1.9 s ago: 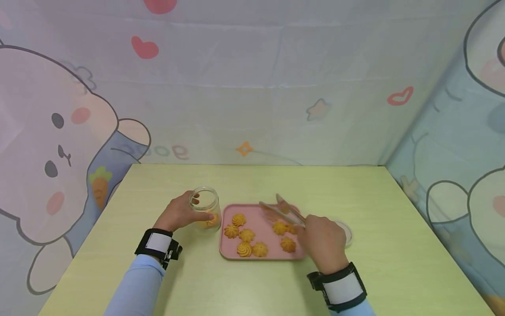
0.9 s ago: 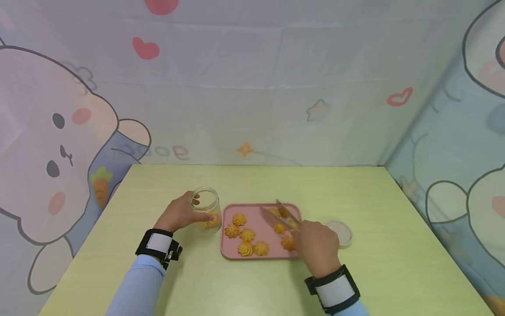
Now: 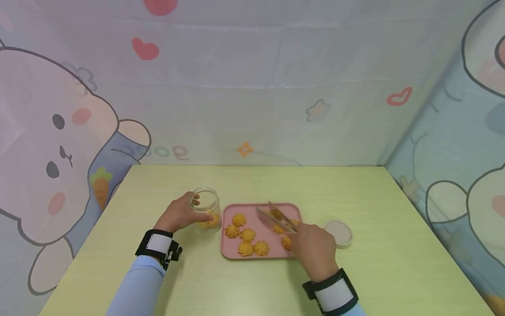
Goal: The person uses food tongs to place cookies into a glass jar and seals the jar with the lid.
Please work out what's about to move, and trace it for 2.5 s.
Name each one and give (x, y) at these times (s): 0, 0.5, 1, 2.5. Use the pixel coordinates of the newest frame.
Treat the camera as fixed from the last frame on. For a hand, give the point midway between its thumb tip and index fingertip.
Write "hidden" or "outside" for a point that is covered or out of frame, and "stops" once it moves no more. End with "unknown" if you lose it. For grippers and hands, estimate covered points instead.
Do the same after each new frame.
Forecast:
metal food tongs: (284, 221) (282, 220) (281, 219) (274, 206)
golden swirl cookie: (269, 215) (265, 214) (264, 213) (255, 197)
right hand: (296, 235) (295, 233) (296, 233) (291, 221)

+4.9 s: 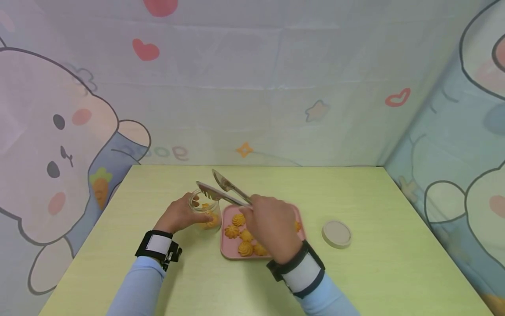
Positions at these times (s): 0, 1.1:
metal food tongs: (233, 193) (252, 194)
right hand: (255, 209) (271, 210)

